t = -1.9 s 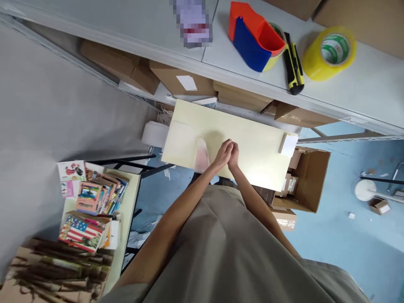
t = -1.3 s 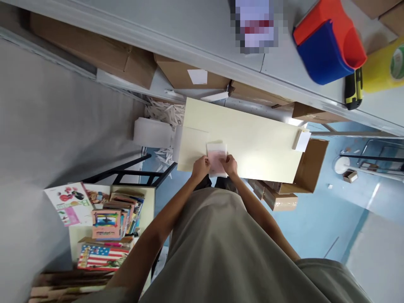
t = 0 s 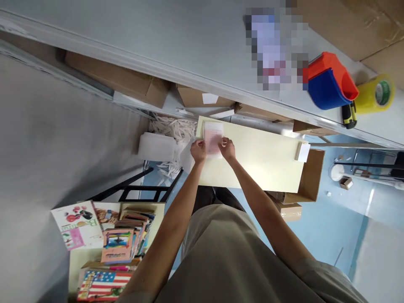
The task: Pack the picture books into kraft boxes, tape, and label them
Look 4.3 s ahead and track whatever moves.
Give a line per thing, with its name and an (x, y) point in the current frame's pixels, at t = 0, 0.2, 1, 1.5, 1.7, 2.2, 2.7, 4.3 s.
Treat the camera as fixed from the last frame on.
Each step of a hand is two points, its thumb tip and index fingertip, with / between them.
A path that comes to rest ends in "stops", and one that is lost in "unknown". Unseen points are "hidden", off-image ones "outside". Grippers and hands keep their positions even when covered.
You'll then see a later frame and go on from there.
kraft cardboard box with white label: hidden hidden outside outside outside outside outside (286, 182)
left hand: (203, 142)/(205, 140) (203, 147)/(204, 144) outside outside outside outside outside (246, 173)/(245, 162)
right hand: (219, 143)/(220, 139) (221, 149)/(222, 145) (166, 292)/(168, 270) outside outside outside outside/(190, 288) (290, 172)/(278, 161)

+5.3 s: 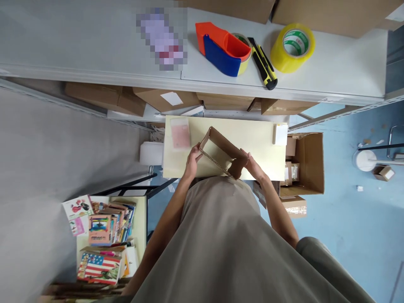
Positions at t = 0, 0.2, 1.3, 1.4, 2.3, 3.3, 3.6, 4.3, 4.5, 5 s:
kraft cardboard box with white label: (223, 153) (224, 160) (224, 162) (225, 162) (222, 149) (222, 151) stops
left hand: (198, 147)/(202, 144) (197, 147)/(202, 147) (208, 158)/(207, 159) (207, 158)/(206, 160) (205, 160)/(202, 161) (205, 148)/(205, 147) (205, 150)/(203, 147) stops
right hand: (248, 152)/(236, 149) (254, 156)/(243, 151) (239, 159)/(240, 162) (241, 159)/(243, 165) (240, 159)/(239, 159) (240, 148)/(240, 150) (240, 148)/(240, 150) (241, 151)/(240, 150) stops

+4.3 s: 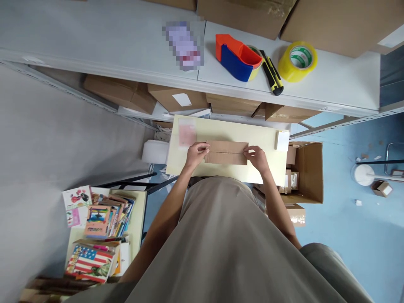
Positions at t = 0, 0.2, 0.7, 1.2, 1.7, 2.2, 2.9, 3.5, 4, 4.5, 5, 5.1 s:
orange and blue tape dispenser: (239, 59) (239, 59) (239, 59) (239, 59) (227, 60) (219, 142) (201, 145) (212, 159) (221, 151) (220, 150) (217, 151) (217, 152)
left hand: (208, 149)/(209, 146) (206, 149)/(209, 146) (208, 148)/(209, 148) (209, 95)/(218, 82) (215, 109)/(217, 100) (213, 157)/(214, 158) (182, 152)/(182, 141) (191, 147)/(194, 150) (197, 147)/(198, 153) (207, 147)/(205, 155) (211, 150)/(208, 149) (209, 152)/(207, 148)
right hand: (244, 152)/(243, 151) (245, 153)/(243, 152) (246, 153)/(242, 152) (246, 90)/(245, 81) (227, 81)/(234, 74) (213, 153)/(220, 148) (206, 159)/(213, 146) (211, 167)/(219, 155) (215, 155)/(239, 155) (215, 154)/(234, 155) (211, 155)/(230, 157) (211, 156)/(230, 157)

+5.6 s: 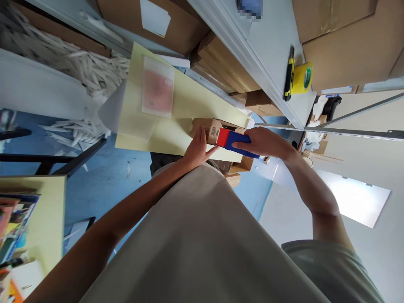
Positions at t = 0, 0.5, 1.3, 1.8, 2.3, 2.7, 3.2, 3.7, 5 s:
kraft cardboard box with white label: (213, 132) (221, 135) (221, 136) (224, 141) (227, 137) (226, 136) (224, 135) (231, 137) (226, 135)
orange and blue tape dispenser: (237, 142) (236, 145) (233, 139) (244, 141) (257, 142) (264, 143) (257, 139) (251, 138) (243, 142)
left hand: (219, 148)/(207, 122) (217, 141)/(222, 133) (215, 139)/(217, 127) (214, 138)/(212, 127) (218, 140)/(211, 129) (216, 139)/(210, 129) (213, 139)/(208, 128) (226, 147)/(219, 130) (223, 148)/(217, 131)
right hand: (231, 144)/(247, 148) (229, 148)/(246, 150) (226, 144)/(239, 144) (238, 144)/(247, 143) (252, 147)/(257, 148) (262, 146)/(264, 148) (253, 142)/(256, 142) (248, 141)/(251, 141) (242, 144)/(241, 145)

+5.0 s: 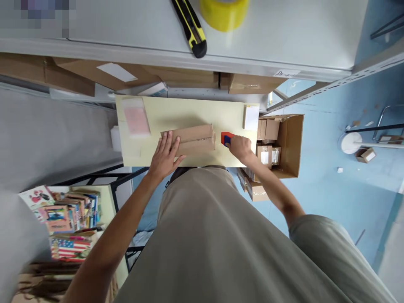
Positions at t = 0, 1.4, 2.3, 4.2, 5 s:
kraft cardboard box with white label: (189, 140) (187, 143) (185, 139) (175, 129) (176, 132)
orange and blue tape dispenser: (230, 141) outside stops
left hand: (186, 156)/(180, 138) (161, 144)/(154, 132) (164, 143)/(166, 141) (144, 125)/(151, 131) (94, 131)/(100, 123)
right hand: (226, 145)/(231, 146) (183, 96)/(188, 73) (205, 140)/(210, 138) (197, 123)/(206, 129) (107, 129)/(121, 133)

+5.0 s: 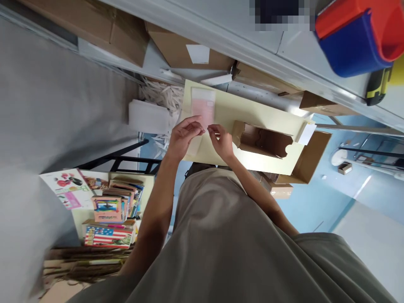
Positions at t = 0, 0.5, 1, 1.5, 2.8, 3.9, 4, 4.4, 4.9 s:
pink booklet in translucent sleeve: (203, 108) (203, 108) (204, 110) (221, 122) (262, 137) (256, 133) stops
left hand: (200, 128)/(200, 118) (196, 123)/(197, 117) (196, 122)/(197, 113) (210, 120)/(206, 119) (258, 138)/(260, 138) outside outside (242, 99)/(240, 78) unknown
right hand: (207, 127)/(205, 128) (205, 120)/(207, 119) (203, 117)/(204, 120) (226, 131)/(221, 130) (277, 143)/(269, 143) outside outside (313, 101)/(312, 74) (297, 143)/(281, 136)

